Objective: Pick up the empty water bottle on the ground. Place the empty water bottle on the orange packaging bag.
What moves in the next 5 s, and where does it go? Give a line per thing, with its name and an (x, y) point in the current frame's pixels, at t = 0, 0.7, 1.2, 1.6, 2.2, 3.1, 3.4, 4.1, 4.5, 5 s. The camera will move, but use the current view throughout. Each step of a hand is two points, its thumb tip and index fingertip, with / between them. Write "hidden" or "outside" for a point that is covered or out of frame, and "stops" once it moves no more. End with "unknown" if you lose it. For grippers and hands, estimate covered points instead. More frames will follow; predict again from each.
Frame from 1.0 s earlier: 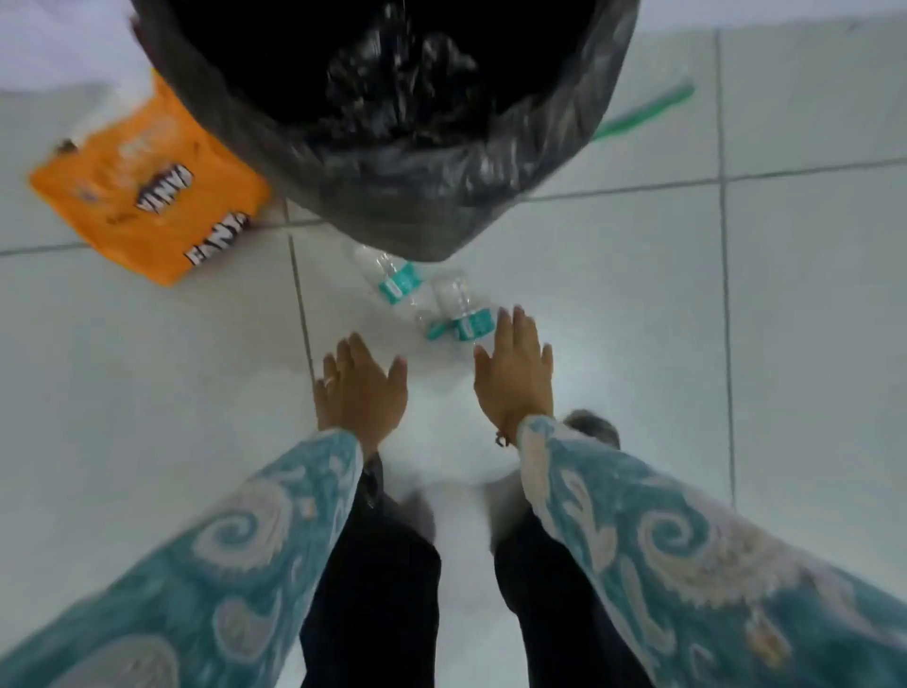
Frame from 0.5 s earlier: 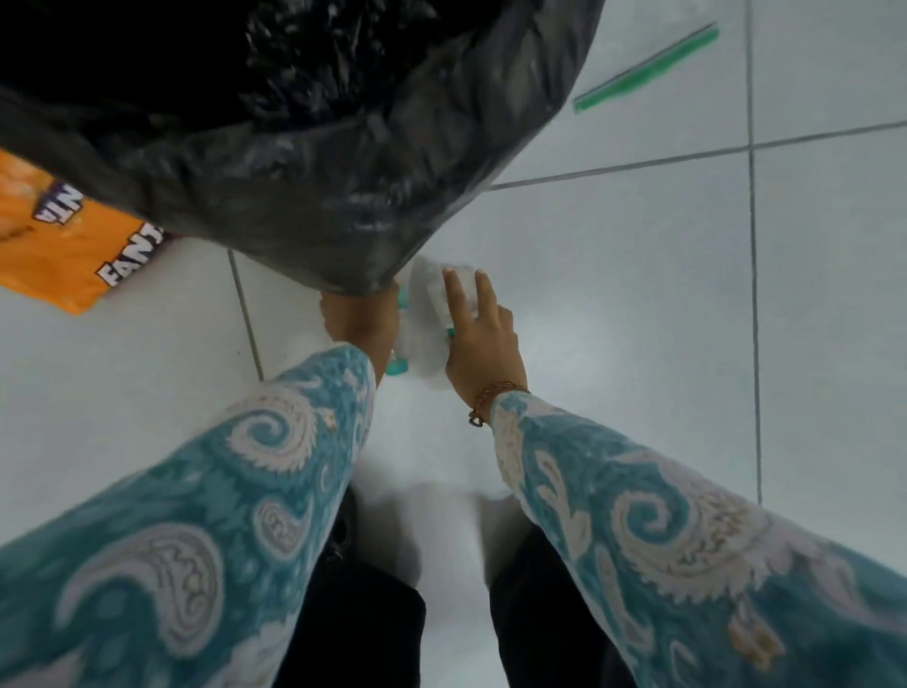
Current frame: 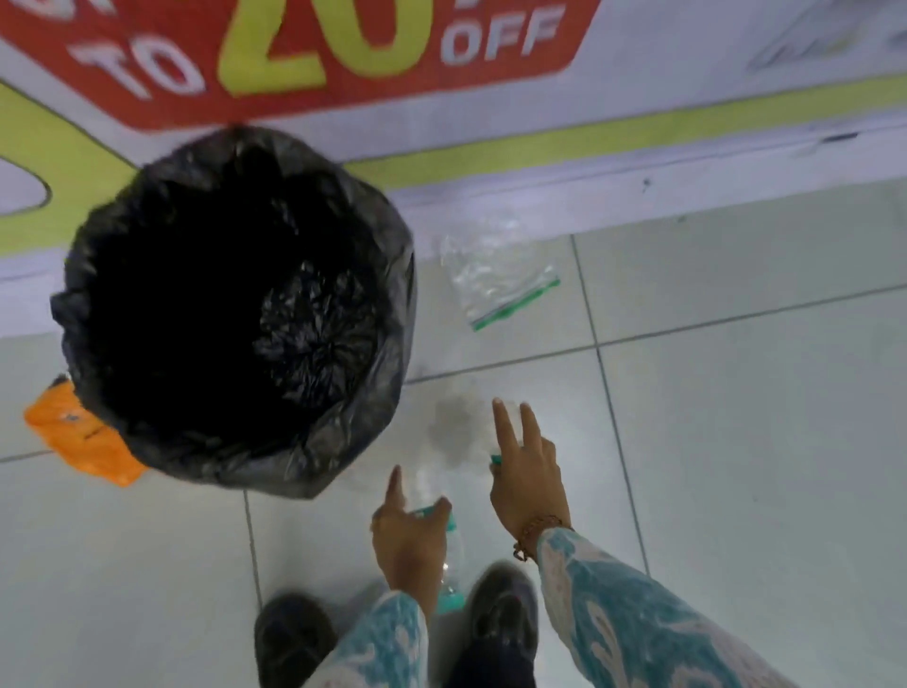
clear water bottle with teal label: (439, 522) (482, 278) (479, 254) (485, 259) (462, 411) (16, 471) (49, 417) (44, 386) (44, 386) (56, 383)
clear water bottle with teal label: (502, 454) (523, 267) (516, 271) (514, 278) (504, 430) (113, 459) (116, 408) (104, 386) (104, 386) (130, 386)
clear zip bag with green seal: (496, 272) (496, 272) (496, 272) (496, 268) (484, 419) (40, 460) (48, 411) (31, 405) (31, 405) (57, 395)
orange Fanta packaging bag: (82, 433) (82, 433) (82, 433) (82, 433) (82, 433) (82, 433) (82, 433) (82, 433) (82, 433) (102, 401)
left hand: (453, 492)/(400, 462) (497, 264)/(455, 254) (485, 243)/(452, 253) (499, 254)/(472, 263) (474, 417)/(440, 428) (9, 466)/outside (28, 426)/(18, 430) outside/(9, 447) (82, 407)/(39, 386) (91, 397)/(55, 385)
right hand: (502, 454)/(504, 388) (508, 260)/(539, 239) (516, 261)/(551, 251) (512, 269)/(526, 272) (491, 428)/(510, 420) (41, 476)/(86, 457) (46, 432)/(86, 392) (58, 440)/(68, 389) (85, 382)/(85, 332) (104, 376)/(136, 331)

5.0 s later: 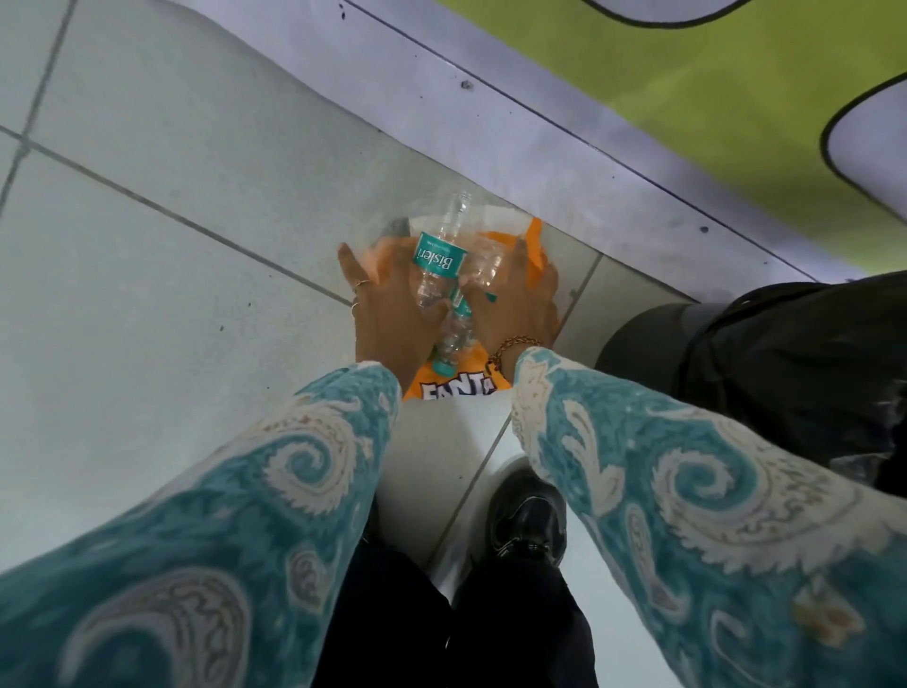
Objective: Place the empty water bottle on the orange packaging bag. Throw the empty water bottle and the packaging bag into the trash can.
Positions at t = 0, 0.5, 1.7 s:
clear water bottle with teal label: (439, 258) (393, 236) outside
clear water bottle with teal label: (472, 295) (457, 310) outside
clear zip bag with green seal: (444, 284) (416, 275) outside
orange Fanta packaging bag: (461, 309) (442, 329) outside
left hand: (446, 291)/(406, 239) (421, 299)/(348, 198) outside
right hand: (466, 270)/(521, 235) (468, 287)/(519, 204) outside

